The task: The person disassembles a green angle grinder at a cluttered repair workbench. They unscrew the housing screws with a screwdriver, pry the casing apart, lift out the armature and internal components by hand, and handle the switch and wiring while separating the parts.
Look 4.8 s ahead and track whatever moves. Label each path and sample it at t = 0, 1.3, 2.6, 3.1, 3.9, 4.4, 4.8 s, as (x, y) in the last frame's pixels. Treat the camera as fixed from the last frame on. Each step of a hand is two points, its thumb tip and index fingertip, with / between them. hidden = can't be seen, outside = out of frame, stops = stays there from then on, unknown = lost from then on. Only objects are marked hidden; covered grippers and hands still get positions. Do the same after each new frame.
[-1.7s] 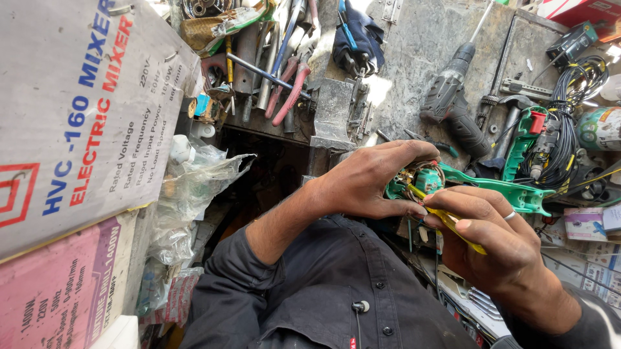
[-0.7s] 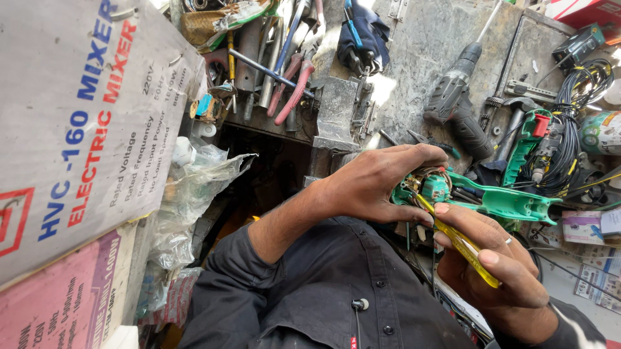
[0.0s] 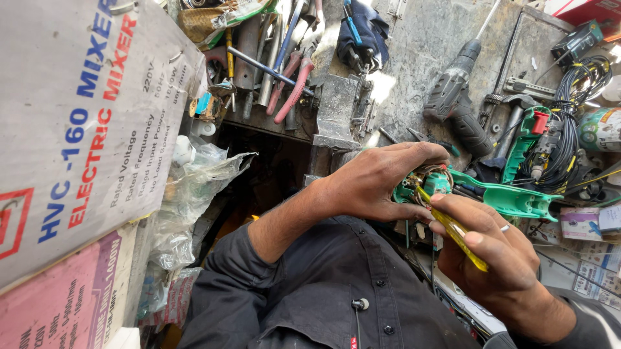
yellow-handled screwdriver: (452, 229) (436, 236) (425, 240) (430, 244) (441, 234) (543, 259) (564, 224)
left hand: (429, 220)/(446, 155) (426, 209)/(443, 154) (423, 207)/(441, 159) (425, 211)/(442, 159) (426, 212)/(439, 158) (424, 221)/(454, 163) (422, 219)/(446, 160)
right hand: (440, 217)/(482, 229) (426, 233)/(461, 256) (408, 227)/(446, 264) (419, 235)/(456, 261) (425, 230)/(474, 258) (533, 247)/(566, 263) (535, 216)/(602, 225)

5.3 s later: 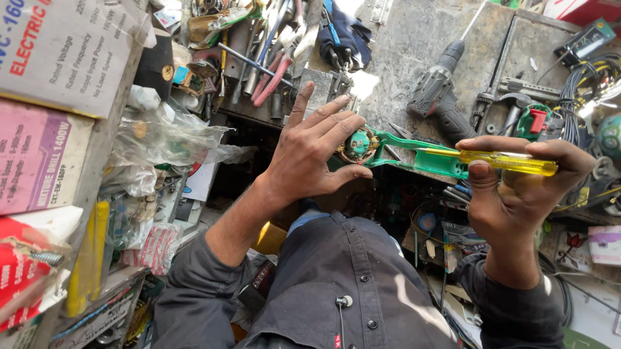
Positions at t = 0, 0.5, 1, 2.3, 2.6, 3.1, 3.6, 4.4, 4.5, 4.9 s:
yellow-handled screwdriver: (493, 160) (551, 152) (393, 119) stops
yellow and black test leads: hidden hidden hidden hidden hidden hidden hidden (453, 247) (453, 247) (434, 243)
left hand: (372, 173)/(359, 119) (367, 173)/(358, 119) (364, 174)/(354, 119) (361, 174)/(352, 120) (366, 168)/(357, 117) (364, 175)/(353, 116) (361, 172)/(344, 119) (365, 174)/(347, 103) (369, 179)/(347, 100) (342, 179)/(315, 124)
right hand: (466, 155)/(521, 151) (563, 151)/(578, 154) (397, 119)/(408, 118) (494, 215)/(518, 210) (495, 205)/(509, 210) (511, 228)/(532, 231) (477, 249)/(485, 253) (457, 241)/(458, 241) (460, 244)/(463, 243) (441, 238)/(446, 236)

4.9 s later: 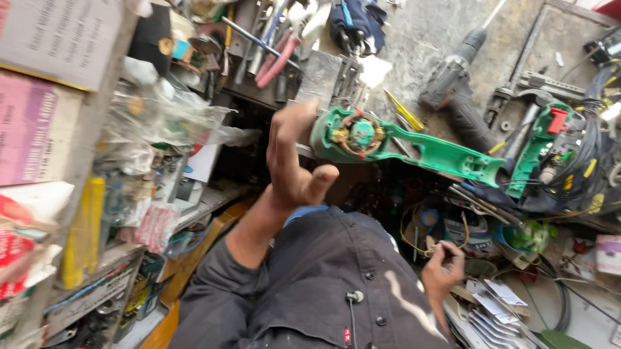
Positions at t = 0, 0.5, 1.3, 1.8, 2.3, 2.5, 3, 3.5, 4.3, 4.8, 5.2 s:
yellow and black test leads: (434, 242) (413, 219) (319, 209) (321, 210) (332, 187) (353, 195) (352, 203) (386, 173) (386, 175) stops
left hand: (343, 174)/(317, 113) (408, 253)/(417, 229) (293, 183)/(291, 175) (299, 182)/(299, 176) (325, 191)/(320, 184) (353, 211)/(346, 200) (322, 190)/(326, 184) (308, 173)/(308, 145) (322, 174)/(315, 149) (326, 174)/(314, 162) (324, 168)/(316, 168)
right hand: (442, 238)/(448, 236) (390, 241)/(398, 234) unknown

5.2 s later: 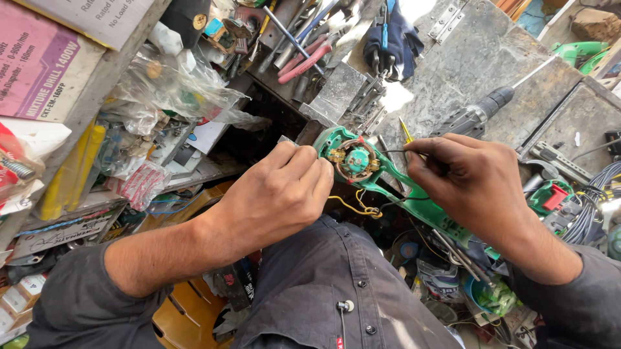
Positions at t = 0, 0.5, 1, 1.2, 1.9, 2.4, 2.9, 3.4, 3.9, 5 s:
yellow and black test leads: (372, 211) (373, 209) (373, 209) (372, 208) (369, 210) (369, 212) (407, 284) (449, 292) (500, 227) (502, 211)
left hand: (313, 185)/(305, 183) (311, 184)/(303, 182) (311, 185)/(303, 183) (310, 185)/(301, 184) (310, 185)/(301, 184) (309, 184)/(302, 183) (358, 233)/(361, 214) (527, 328)/(540, 308) (359, 189)/(363, 117) (360, 192)/(373, 138)
right hand: (413, 163)/(409, 149) (408, 165)/(405, 152) (407, 165)/(402, 152) (406, 166)/(402, 152) (406, 165)/(402, 151) (406, 164)/(403, 152) (493, 229)/(504, 211) (448, 271)/(459, 261) (545, 186)/(528, 187) unknown

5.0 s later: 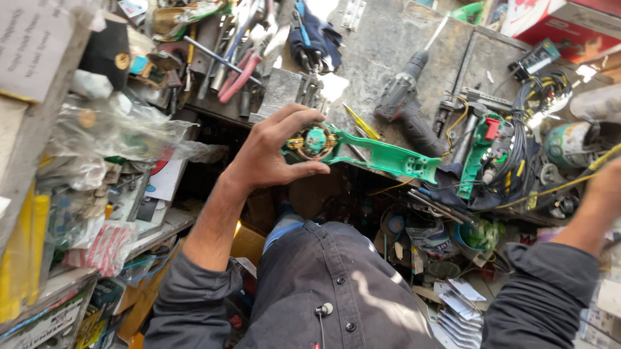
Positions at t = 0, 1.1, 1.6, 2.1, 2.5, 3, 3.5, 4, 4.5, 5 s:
switch assembly with red trigger: (496, 144) (496, 144) (496, 144) (496, 144) (496, 144) (496, 144) (496, 144) (496, 144) (499, 145) (515, 142)
left hand: (328, 170)/(322, 117) (328, 169)/(316, 116) stops

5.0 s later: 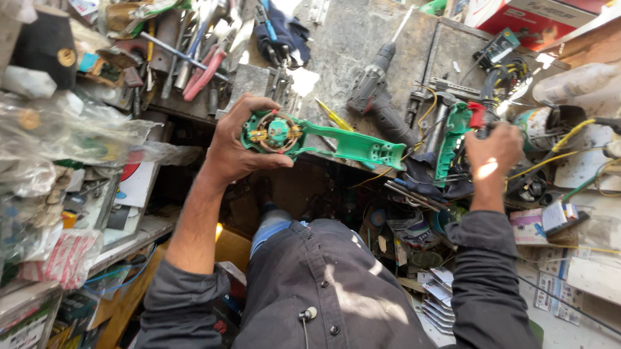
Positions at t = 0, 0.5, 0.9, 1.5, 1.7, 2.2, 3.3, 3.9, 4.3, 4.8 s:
switch assembly with red trigger: (481, 128) (532, 131) (452, 130) (341, 144) (341, 146) (342, 150) (358, 151) stops
left hand: (294, 164)/(276, 110) (294, 164)/(276, 108) (298, 162)/(279, 107) (299, 167)/(283, 110) (298, 169)/(281, 111) (308, 180)/(291, 101) (327, 155)/(337, 131) (323, 152)/(336, 128) (323, 156)/(332, 134) (318, 156)/(335, 136)
right hand: (469, 124)/(496, 118) (514, 145)/(549, 133) (457, 161)/(495, 142) (367, 160)/(365, 134) (365, 165)/(358, 137) (359, 167)/(365, 127) (400, 156)/(403, 147) (389, 161)/(390, 149) (388, 167)/(383, 143) (380, 166)/(382, 145)

